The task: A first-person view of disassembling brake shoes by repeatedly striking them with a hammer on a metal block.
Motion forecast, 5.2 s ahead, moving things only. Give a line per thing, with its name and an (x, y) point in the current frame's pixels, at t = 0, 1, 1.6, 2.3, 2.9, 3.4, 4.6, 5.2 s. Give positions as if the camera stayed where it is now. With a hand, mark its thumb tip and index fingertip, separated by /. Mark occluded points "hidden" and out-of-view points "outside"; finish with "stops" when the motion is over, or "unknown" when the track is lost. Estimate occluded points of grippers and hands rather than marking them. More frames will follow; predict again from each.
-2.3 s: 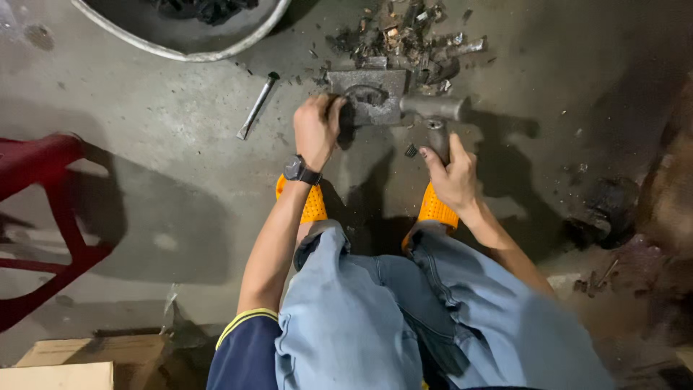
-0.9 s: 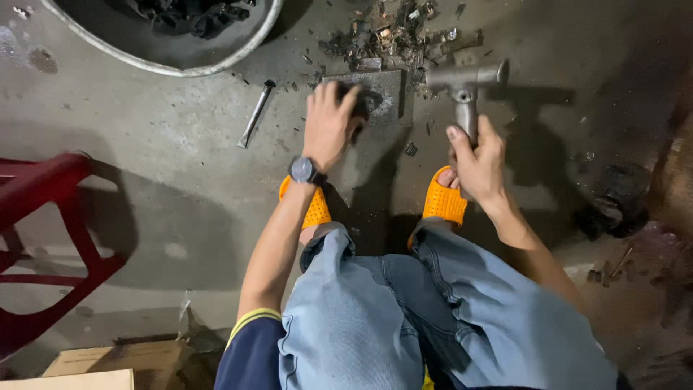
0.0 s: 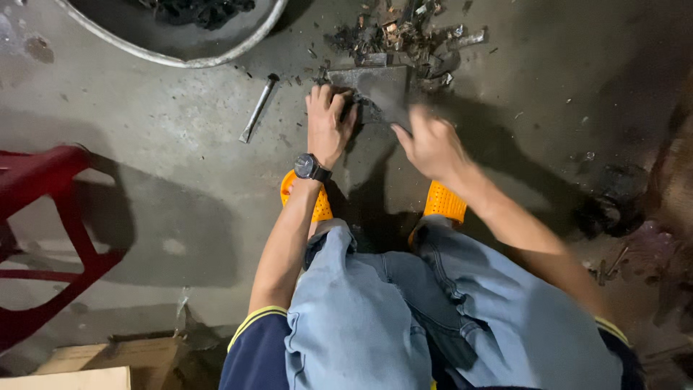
metal hammer: (388, 95) (389, 74) (459, 62) (501, 115) (529, 98) (532, 95) (425, 55) (345, 68)
steel chisel: (258, 108) (258, 108) (258, 108) (258, 108) (269, 97) (265, 117) (341, 97) (342, 113)
left hand: (355, 105)/(348, 100) (360, 112)/(347, 115) (363, 122)/(339, 113) (356, 114)/(344, 100) (268, 122)/(252, 115) (272, 128)/(263, 131) (328, 101)/(346, 95) (331, 129)/(345, 113)
right hand: (398, 128)/(405, 128) (395, 124)/(409, 111) (445, 113)/(453, 113) (488, 153)/(487, 163) (525, 133)/(541, 138) (537, 122)/(552, 118) (420, 85)/(419, 31) (360, 86)/(333, 44)

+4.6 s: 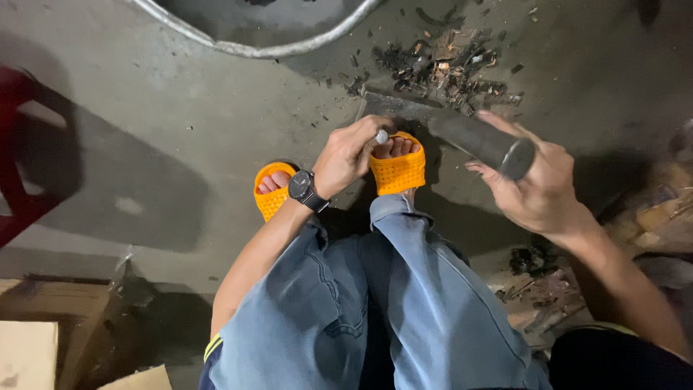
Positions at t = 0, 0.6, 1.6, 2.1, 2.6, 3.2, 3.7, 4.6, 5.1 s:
metal hammer: (483, 144) (422, 161) (475, 123) (487, 123) (443, 144) (426, 127) (447, 192) (454, 218) (473, 179)
steel chisel: (380, 135) (373, 147) (387, 136) (406, 131) (370, 114) (331, 96) (299, 103) stops
dark curved brake shoe: (398, 122) (398, 122) (398, 122) (398, 122) (398, 122) (398, 122) (398, 122) (391, 121) outside
left hand: (366, 135)/(387, 136) (356, 156)/(378, 151) (390, 135)/(398, 140) (401, 128)/(417, 129) (396, 131)/(407, 140) (311, 108)/(310, 110) (355, 102)/(383, 73) (376, 129)/(380, 121) outside
right hand: (466, 164)/(489, 122) (428, 180)/(422, 137) (466, 139)/(467, 130) (479, 137)/(478, 129) (455, 166)/(451, 114) (423, 151)/(420, 149) (433, 209)/(438, 206) (447, 228)/(445, 232) (461, 190)/(466, 182)

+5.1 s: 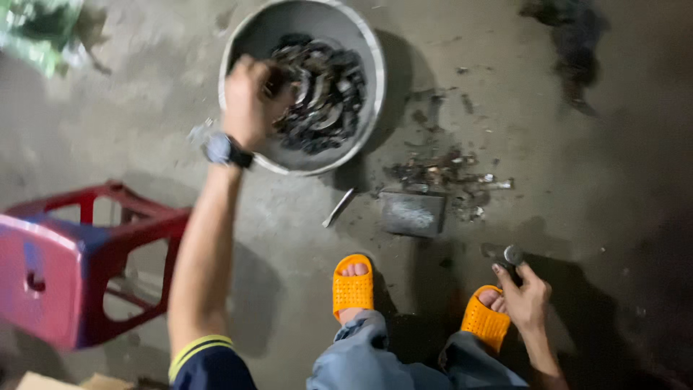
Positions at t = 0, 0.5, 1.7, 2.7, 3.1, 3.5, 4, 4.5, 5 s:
metal hammer: (507, 258) (573, 290) (578, 282) (565, 284) (572, 275) (562, 285) (564, 275) (559, 281) (564, 283)
rusty brown brake shoe: hidden hidden hidden (590, 89) (568, 95) (527, 145) (350, 131) hidden hidden
left hand: (288, 89)/(280, 69) (457, 53)/(458, 29) (403, 185)/(402, 193) (426, 150)/(422, 142) (557, 113)/(544, 120) (493, 172)/(489, 180) (331, 158)/(330, 169) (362, 123)/(362, 117) (554, 72)/(582, 48)
right hand: (497, 269)/(502, 263) (566, 298)/(561, 299) (564, 289)/(565, 291) (550, 289)/(557, 298) (565, 278)/(576, 274) (551, 293)/(559, 296) (553, 286)/(561, 293) stops

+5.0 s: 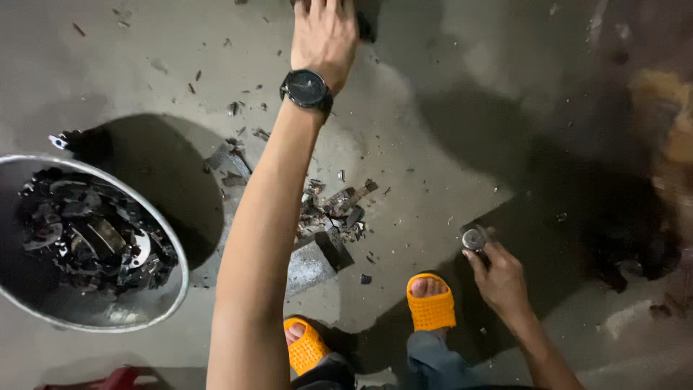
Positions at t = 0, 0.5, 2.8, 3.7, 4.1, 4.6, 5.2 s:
metal hammer: (474, 241) (482, 235) (328, 247) (476, 203) (458, 217) stops
black brake shoe piece: (361, 24) (230, 301) (285, 302) outside (280, 345) (326, 315) (336, 358)
left hand: (334, 40)/outside (255, 282)/(242, 267) (304, 277)/(289, 289) (99, 337)/(71, 353) (293, 327)/(290, 313) (339, 313)/(340, 303) (352, 342)/(354, 335)
right hand: (468, 255)/(472, 248) (475, 250)/(480, 247) (344, 295)/(350, 281) (476, 251)/(493, 242) (474, 134)/(482, 128) (392, 24)/(386, 21) (325, 376)/(307, 375)

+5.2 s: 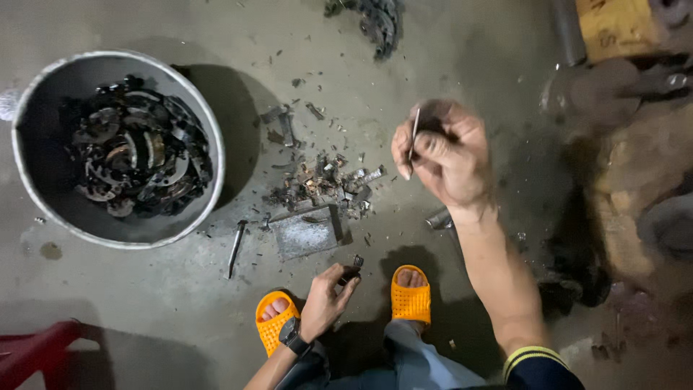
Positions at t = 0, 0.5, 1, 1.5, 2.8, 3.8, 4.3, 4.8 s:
metal hammer: (442, 221) (442, 221) (442, 221) (442, 221) (435, 229) (444, 230) (457, 215) (456, 213)
thin metal pin: (414, 133) (400, 160) (400, 162) (396, 155) (457, 118) hidden hidden hidden
dark curved brake shoe: hidden hidden hidden hidden hidden (350, 127) (301, 251) (307, 244)
left hand: (357, 278)/(358, 275) (361, 287)/(360, 282) (361, 288)/(359, 282) (359, 288)/(356, 284) (279, 160)/(282, 148) (339, 124)/(336, 134) (288, 255)/(288, 269) (297, 257)/(284, 256)
right hand: (418, 138)/(413, 126) (387, 191)/(384, 168) (386, 203)/(382, 171) (388, 180)/(386, 153) (451, 253)/(464, 245) (454, 255)/(467, 249) (454, 247)/(467, 240) (454, 247)/(469, 241)

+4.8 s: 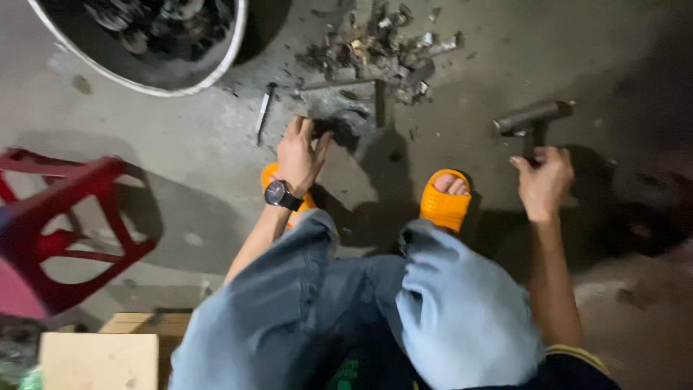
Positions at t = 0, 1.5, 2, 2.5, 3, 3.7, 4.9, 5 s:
metal hammer: (533, 120) (546, 131) (523, 113) (424, 84) (383, 97) (376, 92) (303, 138) (314, 139)
steel chisel: (263, 114) (267, 99) (270, 102) (283, 113) (282, 114) (287, 122) hidden hidden
left hand: (331, 134)/(317, 130) (263, 123)/(263, 113) (288, 109)/(285, 103) (286, 114)/(301, 112) (284, 116)/(299, 112) (286, 120)/(302, 117) (304, 125)/(321, 119) (312, 132)/(323, 120)
right hand: (514, 160)/(536, 157) (521, 160)/(539, 155) (477, 125)/(487, 122) (397, 110)/(406, 106) (361, 121)/(363, 99) (355, 118)/(363, 115) (306, 135)/(278, 104) (318, 136)/(289, 109)

